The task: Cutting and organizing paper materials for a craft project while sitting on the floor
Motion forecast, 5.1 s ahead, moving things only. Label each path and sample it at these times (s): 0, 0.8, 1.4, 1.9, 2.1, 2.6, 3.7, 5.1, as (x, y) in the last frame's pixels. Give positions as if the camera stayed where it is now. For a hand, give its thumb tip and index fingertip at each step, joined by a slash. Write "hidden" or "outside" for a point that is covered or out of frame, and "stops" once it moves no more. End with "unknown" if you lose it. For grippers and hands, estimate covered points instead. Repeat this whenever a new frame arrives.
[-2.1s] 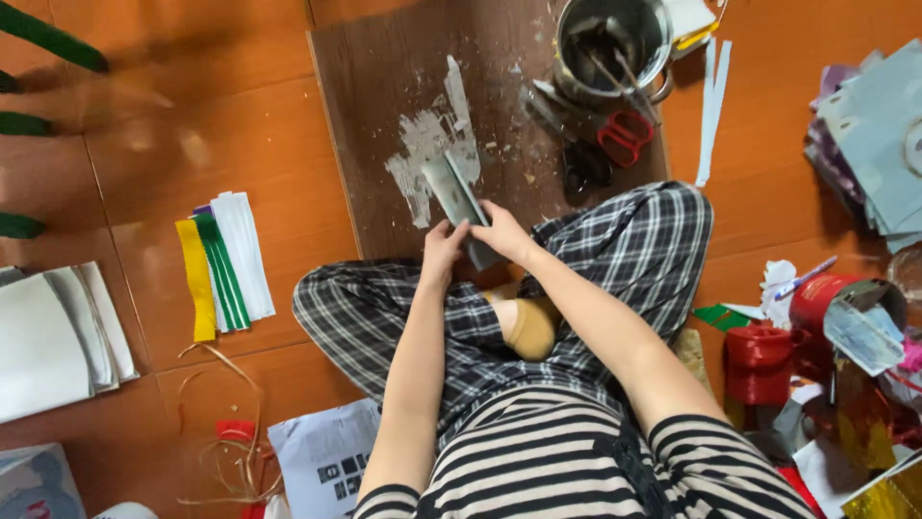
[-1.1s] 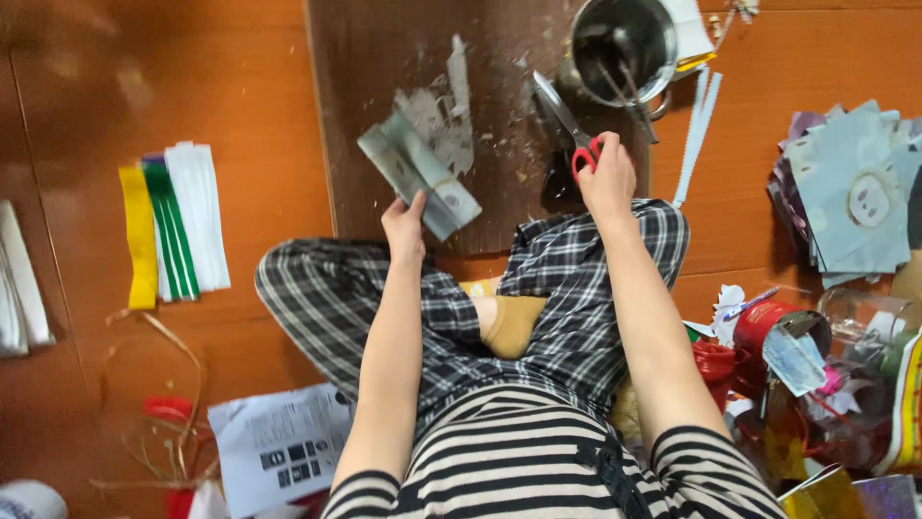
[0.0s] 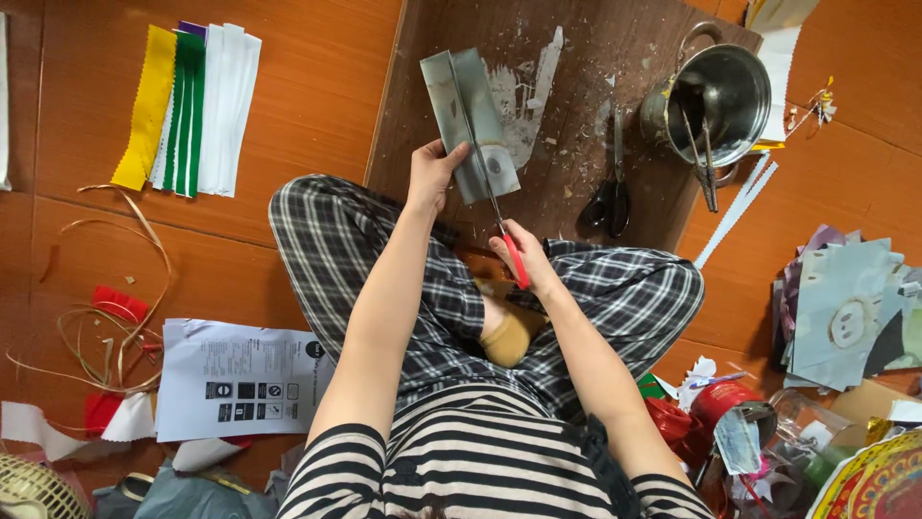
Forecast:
folded grey-blue paper: (470, 124) (490, 151) (467, 149) (486, 165) (493, 170) (494, 176) (369, 217) (387, 244)
red-handled scissors: (501, 228) (507, 226) (505, 225) (521, 211) (530, 214) (524, 211) (489, 320) (504, 317)
left hand: (468, 144)/(461, 145) (490, 167)/(482, 169) (474, 165)/(467, 164) (490, 188)/(484, 185) (498, 192)/(491, 191) (498, 197)/(489, 196) (464, 217)/(445, 202) (494, 268)/(471, 242)
right hand: (492, 238)/(491, 234) (489, 227)/(494, 239) (513, 219)/(493, 226) (502, 209)/(494, 203) (505, 209)/(502, 215) (500, 199)/(502, 211) (458, 303)/(455, 272) (470, 320)/(472, 257)

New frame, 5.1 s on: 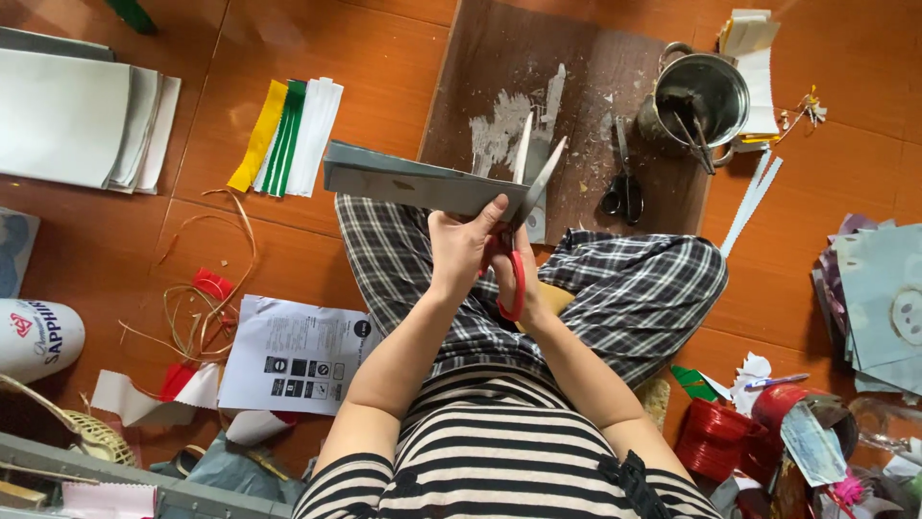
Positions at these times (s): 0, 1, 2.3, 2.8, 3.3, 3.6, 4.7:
folded grey-blue paper: (425, 185) (451, 121) (456, 159) (471, 164) (492, 173) (499, 170) (505, 195)
red-handled scissors: (513, 228) (504, 252) (498, 259) (503, 253) (505, 249) (508, 252) (514, 255)
left hand: (507, 205)/(490, 190) (495, 205)/(472, 170) (442, 156)/(444, 151) (489, 188)/(485, 193) (499, 203)/(489, 211) (493, 212)/(487, 214) (507, 194)/(503, 195)
right hand: (489, 254)/(492, 212) (489, 268)/(480, 254) (486, 268)/(480, 267) (489, 263)/(481, 261) (486, 254)/(486, 255) (497, 261)/(493, 258) (498, 252)/(494, 245)

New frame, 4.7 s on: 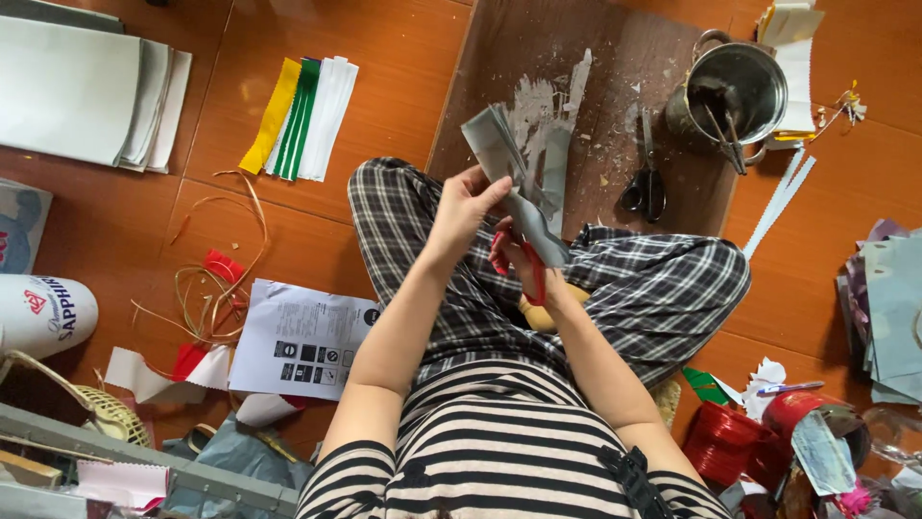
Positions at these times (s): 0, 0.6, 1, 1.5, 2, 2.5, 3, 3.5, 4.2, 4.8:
folded grey-blue paper: (511, 180) (505, 199) (518, 217) (511, 226) (500, 227) (478, 245) (513, 241) (493, 212) (494, 188) (470, 169)
red-handled scissors: (519, 242) (520, 243) (508, 251) (519, 240) (522, 237) (517, 235) (531, 222) (543, 205) (558, 192) (554, 199)
left hand: (514, 180)/(510, 180) (510, 206)/(497, 208) (506, 180)/(502, 175) (512, 171)/(511, 178) (515, 184)/(508, 188) (505, 203)/(499, 205) (524, 187)/(518, 185) (530, 167)/(526, 165) (513, 132)/(512, 131) (525, 211)/(539, 189)
right hand: (503, 239)/(499, 231) (508, 256)/(510, 253) (506, 253)/(501, 240) (515, 220)/(507, 240) (506, 243)/(496, 221) (506, 249)/(497, 240) (517, 226)/(509, 211) (528, 212)/(528, 208) (542, 205)/(541, 197) (551, 216)/(554, 185)

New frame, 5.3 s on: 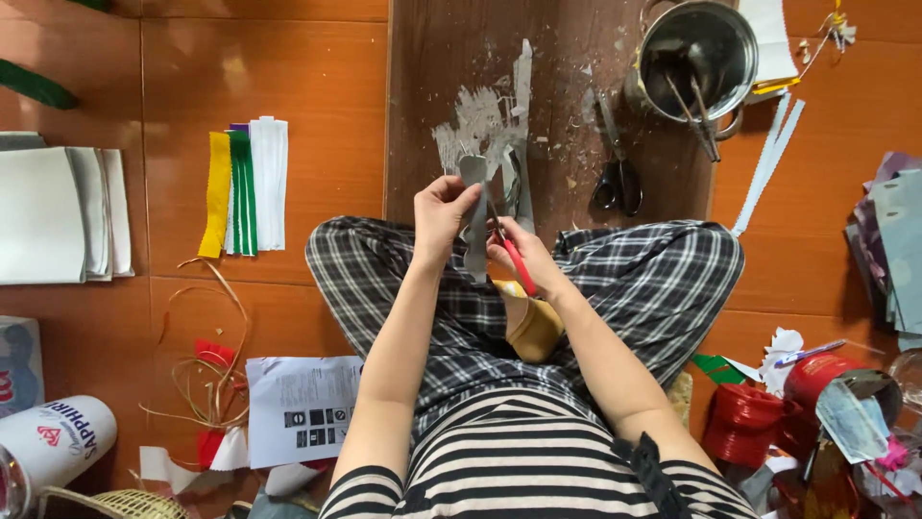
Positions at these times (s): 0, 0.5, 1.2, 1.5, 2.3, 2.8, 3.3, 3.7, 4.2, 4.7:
folded grey-blue paper: (474, 213) (475, 211) (459, 232) (464, 231) (497, 198) (476, 148) (503, 177) (507, 180) (511, 192) (502, 189)
red-handled scissors: (503, 236) (501, 231) (502, 230) (504, 225) (567, 165) (518, 261) (493, 231) (497, 232) (507, 229) (508, 221)
left hand: (481, 185)/(470, 185) (472, 177)/(465, 183) (483, 190)/(473, 191) (488, 188)/(482, 185) (471, 227)/(470, 210) (417, 158)/(415, 145) (473, 187)/(470, 174) (475, 188)/(471, 190) (470, 188)/(471, 186) (479, 187)/(481, 184)
right hand: (484, 250)/(484, 225) (480, 234)/(486, 230) (488, 240)/(480, 227) (493, 224)/(492, 227) (528, 186)/(546, 163) (494, 259)/(496, 248) (477, 227)/(481, 235) (484, 241)/(478, 230) (486, 240)/(499, 238) (489, 232)/(497, 225)

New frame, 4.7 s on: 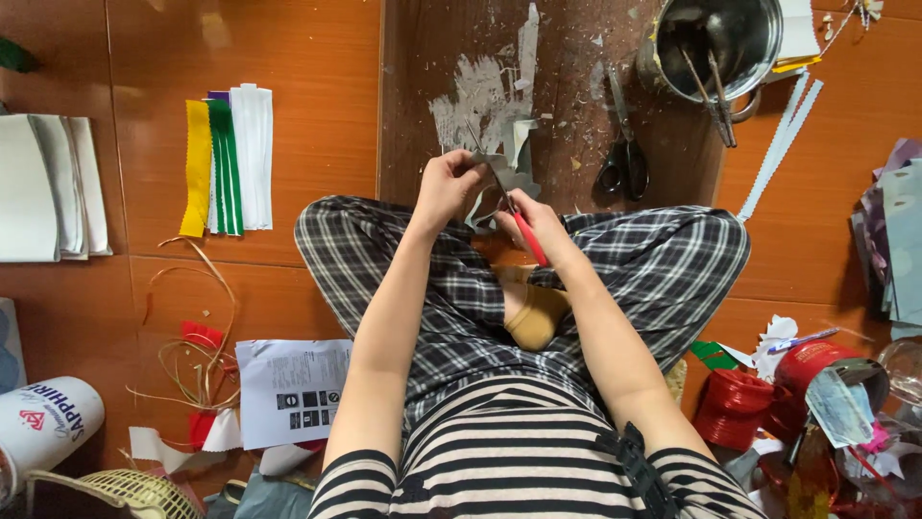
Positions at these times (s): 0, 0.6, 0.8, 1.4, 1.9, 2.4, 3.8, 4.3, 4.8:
folded grey-blue paper: (507, 176) (467, 178) (474, 197) (484, 197) (483, 197) (479, 188) (479, 195) (479, 202) (496, 201)
red-handled scissors: (513, 211) (576, 170) (578, 161) (585, 166) stops
left hand: (484, 174)/(485, 170) (410, 150)/(410, 153) (424, 156)/(424, 158) (460, 172)/(455, 154) (441, 166)/(444, 168) (468, 187)/(459, 162) (476, 189)/(465, 170) (449, 169)/(444, 165) (438, 172)/(439, 168)
right hand: (493, 220)/(501, 213) (562, 193)/(581, 168) (550, 186)/(568, 165) (502, 218)/(498, 207) (508, 220)/(508, 204) (511, 208)/(505, 195) (498, 214)/(496, 200) (495, 218)/(493, 200) (526, 214)/(521, 207)

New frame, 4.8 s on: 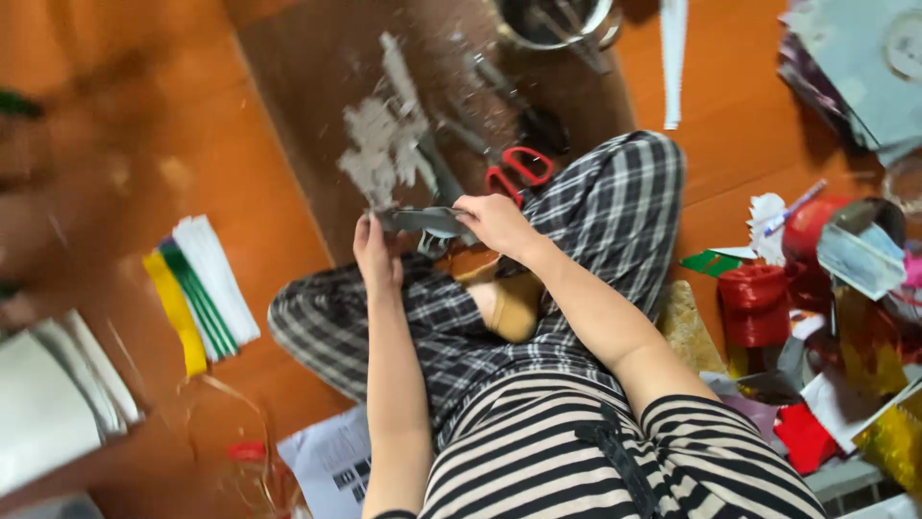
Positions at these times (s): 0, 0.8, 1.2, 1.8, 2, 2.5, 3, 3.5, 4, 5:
folded grey-blue paper: (424, 221) (645, 60) stops
thin curled grey paper scraps: (435, 242) (435, 242) (435, 242) (410, 161) (393, 162) (393, 168) (393, 170) (395, 171) (457, 193) outside
left hand: (371, 212)/(373, 208) (391, 223)/(394, 217) (410, 202)/(409, 194) (453, 214)/(427, 186) (429, 214)/(408, 192) (423, 222)/(394, 212) (401, 216)/(401, 212) (427, 238)/(429, 224) (430, 221)/(432, 213) (419, 214)/(425, 214)
right hand: (460, 219)/(453, 214) (647, 74)/(657, 64) (528, 230)/(532, 239) (575, 458)/(569, 476) (568, 443)/(573, 465) (411, 181)/(395, 180) (422, 213)/(396, 203) (409, 187)/(405, 180) (439, 219)/(433, 208) outside

